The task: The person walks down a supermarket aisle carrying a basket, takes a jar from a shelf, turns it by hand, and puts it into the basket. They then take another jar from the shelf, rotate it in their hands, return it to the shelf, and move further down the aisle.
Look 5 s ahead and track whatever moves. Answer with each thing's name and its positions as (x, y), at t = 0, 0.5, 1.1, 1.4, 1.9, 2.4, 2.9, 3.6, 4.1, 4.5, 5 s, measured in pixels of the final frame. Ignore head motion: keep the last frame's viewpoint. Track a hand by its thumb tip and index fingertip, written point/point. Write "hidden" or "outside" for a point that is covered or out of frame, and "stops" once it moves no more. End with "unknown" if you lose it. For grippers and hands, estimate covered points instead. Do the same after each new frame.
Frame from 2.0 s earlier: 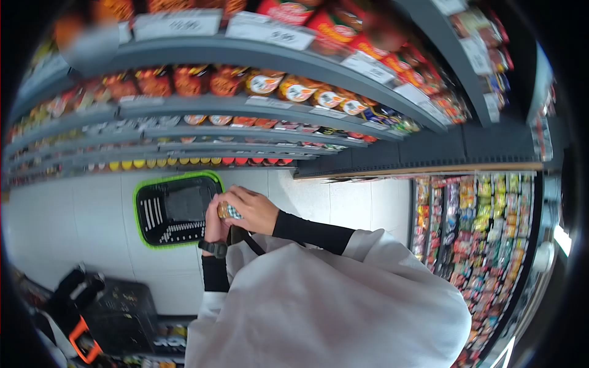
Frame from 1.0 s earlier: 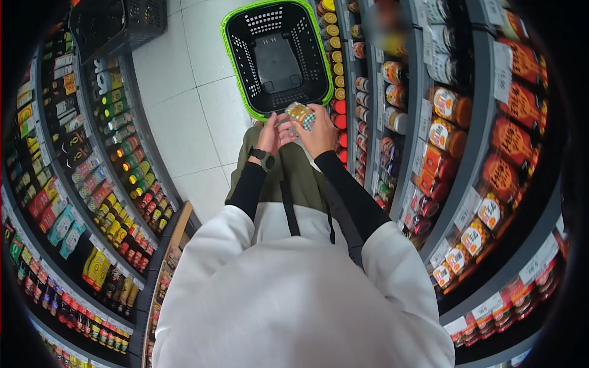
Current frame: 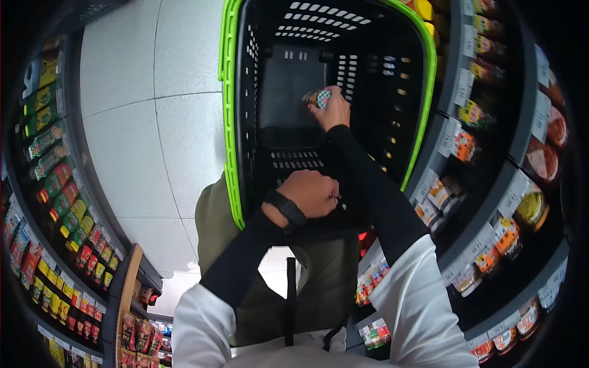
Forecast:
small jar with checkered lid: (318, 98) (286, 56) (291, 47) stops
left hand: (332, 200)/(331, 195) (321, 210)/(319, 211) (308, 196)/(303, 182) (372, 297)/(371, 284) outside (282, 344)/(270, 326) (323, 352)/(323, 337) outside/(329, 359) outside outside outside
right hand: (313, 105)/(329, 91) (291, 64)/(289, 49) (314, 124)/(328, 100) (388, 231)/(394, 214) (377, 367)/(383, 357) (320, 366)/(320, 363) outside outside unknown

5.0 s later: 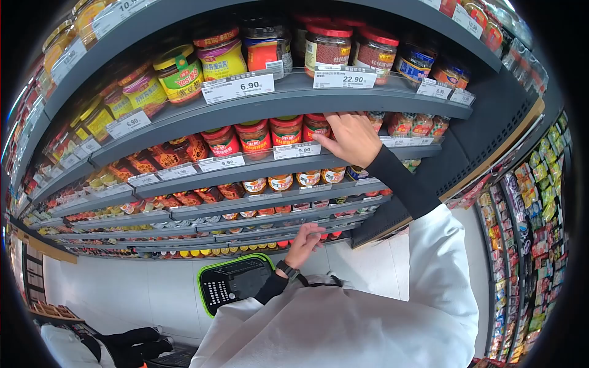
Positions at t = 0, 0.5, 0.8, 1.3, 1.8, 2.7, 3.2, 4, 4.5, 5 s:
red-labeled chili sauce jar with red and yellow lid: (316, 128) (286, 130) (282, 128) (290, 131) (302, 165) (322, 234) (324, 228) (331, 233) (329, 235) (325, 235)
left hand: (317, 234)/(319, 228) (299, 194)/(303, 190) (291, 176)/(294, 161) (286, 171)/(282, 149) (281, 170)/(293, 152) (320, 241)/(341, 234) (324, 230)/(348, 226) (326, 233)/(354, 234) (324, 236)/(351, 237) (323, 237)/(345, 237)
right hand: (321, 136)/(326, 108) (284, 140)/(294, 110) (278, 141)/(283, 108) (285, 147)/(289, 117) (312, 176)/(310, 170) (330, 226)/(321, 203) (348, 197)/(320, 195) (350, 205)/(326, 203) (345, 207)/(324, 207) (342, 207)/(321, 207)

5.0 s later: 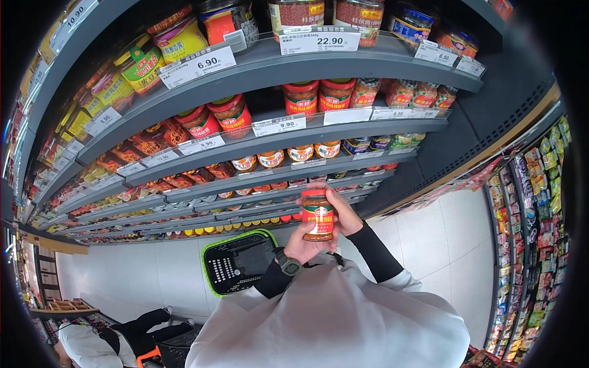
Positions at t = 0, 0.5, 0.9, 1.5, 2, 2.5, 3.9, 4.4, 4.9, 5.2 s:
red-labeled chili sauce jar with red and yellow lid: (318, 215) (315, 212) (317, 211) (321, 216) (320, 217) (325, 220) (324, 212) (329, 219) (326, 224) (325, 223)
left hand: (310, 221)/(336, 220) (307, 217)/(334, 216) (309, 216)/(335, 215) (315, 221)/(337, 220) (311, 222)/(337, 221) (330, 230)/(335, 222) (332, 223)/(334, 216) (327, 229)/(340, 220) stops
right hand: (330, 188)/(309, 186) (327, 185)/(307, 182) (328, 187)/(309, 184) (336, 188)/(314, 186) (333, 192)/(315, 189) (323, 207)/(315, 192) (329, 197)/(315, 181) (336, 201)/(313, 188) (342, 199)/(310, 191) (342, 187)/(311, 189)

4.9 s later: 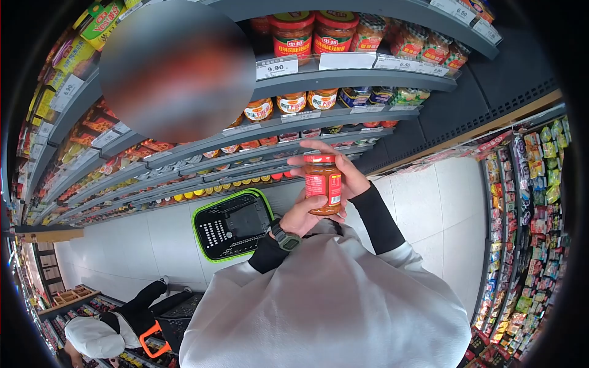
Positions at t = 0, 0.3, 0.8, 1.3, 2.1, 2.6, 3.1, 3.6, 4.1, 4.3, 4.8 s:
red-labeled chili sauce jar with red and yellow lid: (323, 184) (321, 182) (313, 174) (308, 171) (314, 175) (309, 167) (311, 170) stops
left hand: (322, 197)/(340, 187) (320, 193)/(335, 184) (315, 183)/(328, 179) (313, 179)/(324, 175) (303, 180)/(334, 176) (292, 169)/(334, 168) (296, 171)/(336, 170) (298, 175)/(336, 172) (312, 174)/(329, 172) (311, 174)/(327, 173) unknown
right hand: (343, 154)/(303, 144) (341, 140)/(304, 142) (328, 136)/(298, 139) (318, 130)/(291, 136) (308, 151)/(289, 148) (322, 126)/(290, 134) (324, 129)/(293, 137) (326, 132)/(295, 138) stops

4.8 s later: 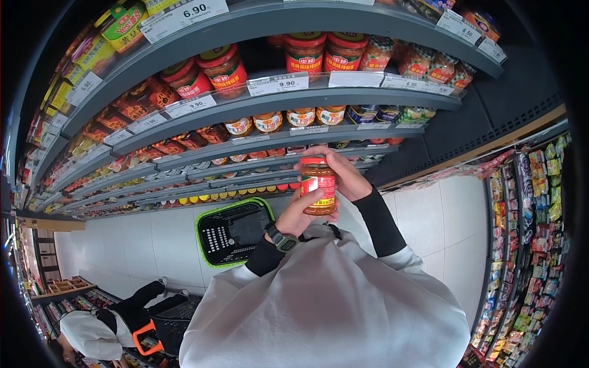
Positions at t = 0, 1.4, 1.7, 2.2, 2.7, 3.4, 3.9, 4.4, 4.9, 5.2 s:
red-labeled chili sauce jar with red and yellow lid: (318, 186) (318, 185) (319, 186) (318, 186) (318, 186) (324, 193) (316, 182) (315, 178) (310, 185) (303, 192)
right hand: (331, 151)/(306, 154) (325, 156)/(307, 154) (318, 163)/(305, 159) (315, 162)/(304, 157) (316, 162)/(305, 159) (348, 170)/(302, 156) (338, 153)/(308, 149) (308, 185)/(313, 148) (297, 193)/(306, 166) (292, 202)/(295, 174)

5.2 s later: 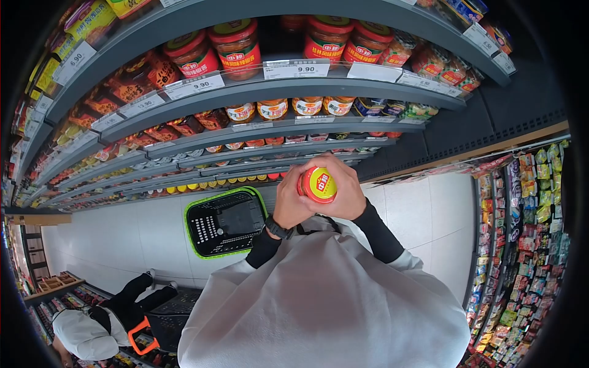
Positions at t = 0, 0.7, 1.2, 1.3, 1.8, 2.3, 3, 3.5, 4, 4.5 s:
red-labeled chili sauce jar with red and yellow lid: (317, 185) (316, 177) (318, 173) (320, 174) (321, 154) (319, 67) (281, 46) (271, 43) (271, 46) hidden
left hand: (325, 191)/(313, 169) (324, 187)/(311, 166) (326, 186)/(309, 163) (326, 188)/(311, 164) (316, 137)/(309, 114) (299, 60)/(299, 25) (270, 82)/(258, 53) (244, 129)/(239, 116) (247, 188)/(246, 178) (238, 235)/(237, 233)
right hand: (306, 195)/(312, 166) (304, 187)/(312, 158) (307, 184)/(317, 156) (308, 184)/(318, 157) (300, 166)/(332, 129) (295, 77)/(341, 48) (276, 60)/(285, 19) (255, 43)/(272, 11) (269, 37)/(286, 19) (286, 73)/(285, 55)

